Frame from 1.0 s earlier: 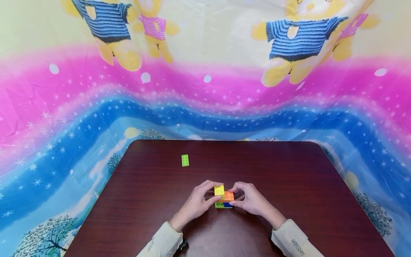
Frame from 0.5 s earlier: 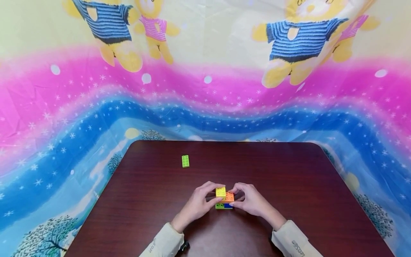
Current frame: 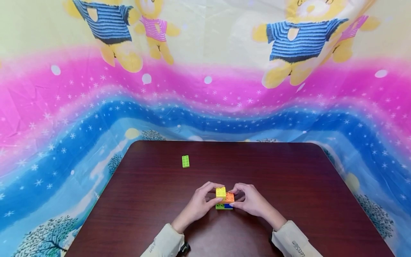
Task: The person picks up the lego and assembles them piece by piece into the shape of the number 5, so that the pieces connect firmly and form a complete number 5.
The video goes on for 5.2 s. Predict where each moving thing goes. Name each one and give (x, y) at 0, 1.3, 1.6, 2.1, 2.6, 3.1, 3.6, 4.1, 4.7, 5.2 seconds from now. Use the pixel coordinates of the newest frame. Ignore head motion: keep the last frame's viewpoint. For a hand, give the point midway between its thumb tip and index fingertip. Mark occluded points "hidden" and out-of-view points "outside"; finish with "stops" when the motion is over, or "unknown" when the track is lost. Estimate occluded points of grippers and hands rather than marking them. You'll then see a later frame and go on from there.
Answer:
left hand: (226, 193) (226, 195) (225, 195) (225, 195) (225, 195) (225, 195) (225, 196) (224, 196) (225, 196) (210, 183)

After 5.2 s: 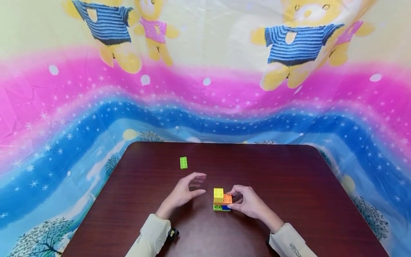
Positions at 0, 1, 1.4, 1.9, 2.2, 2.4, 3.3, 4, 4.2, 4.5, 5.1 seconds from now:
flat lime green lego plate: (184, 163) (184, 162) (184, 162) (186, 163) (186, 162) (187, 163) (187, 163) (195, 160) (198, 161) (207, 162) (216, 169)
left hand: (208, 184) (186, 160) (186, 161) (187, 162) (188, 163) (188, 162) (187, 163) (194, 161) (198, 162) (205, 164) (215, 171)

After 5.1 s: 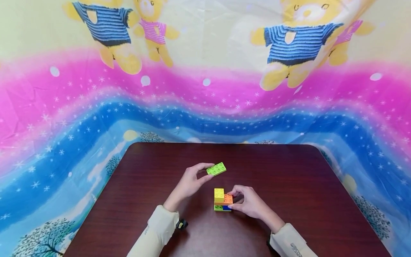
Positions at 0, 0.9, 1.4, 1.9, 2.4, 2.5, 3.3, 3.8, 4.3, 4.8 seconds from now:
flat lime green lego plate: (216, 169) (223, 185) (225, 189) stops
left hand: (215, 171) (222, 187) (223, 191) stops

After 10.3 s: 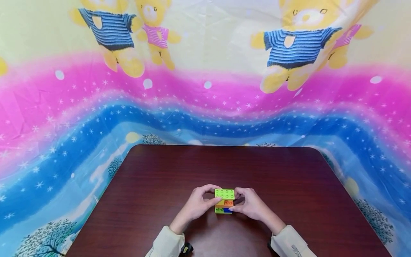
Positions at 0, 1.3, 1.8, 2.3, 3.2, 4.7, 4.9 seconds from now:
flat lime green lego plate: (225, 194) (224, 190) (224, 188) (224, 184) (224, 178) (223, 175) (223, 174)
yellow square lego brick: (221, 203) (221, 200) (220, 197) (219, 192) (219, 187) (218, 182) (218, 182)
orange, blue and green lego assembly: (225, 207) (225, 205) (225, 204) (225, 202) (225, 200) (225, 197) (225, 196)
left hand: (224, 196) (224, 192) (224, 188) (222, 187) (221, 186) (220, 182) (220, 182)
right hand: (233, 206) (230, 202) (230, 199) stops

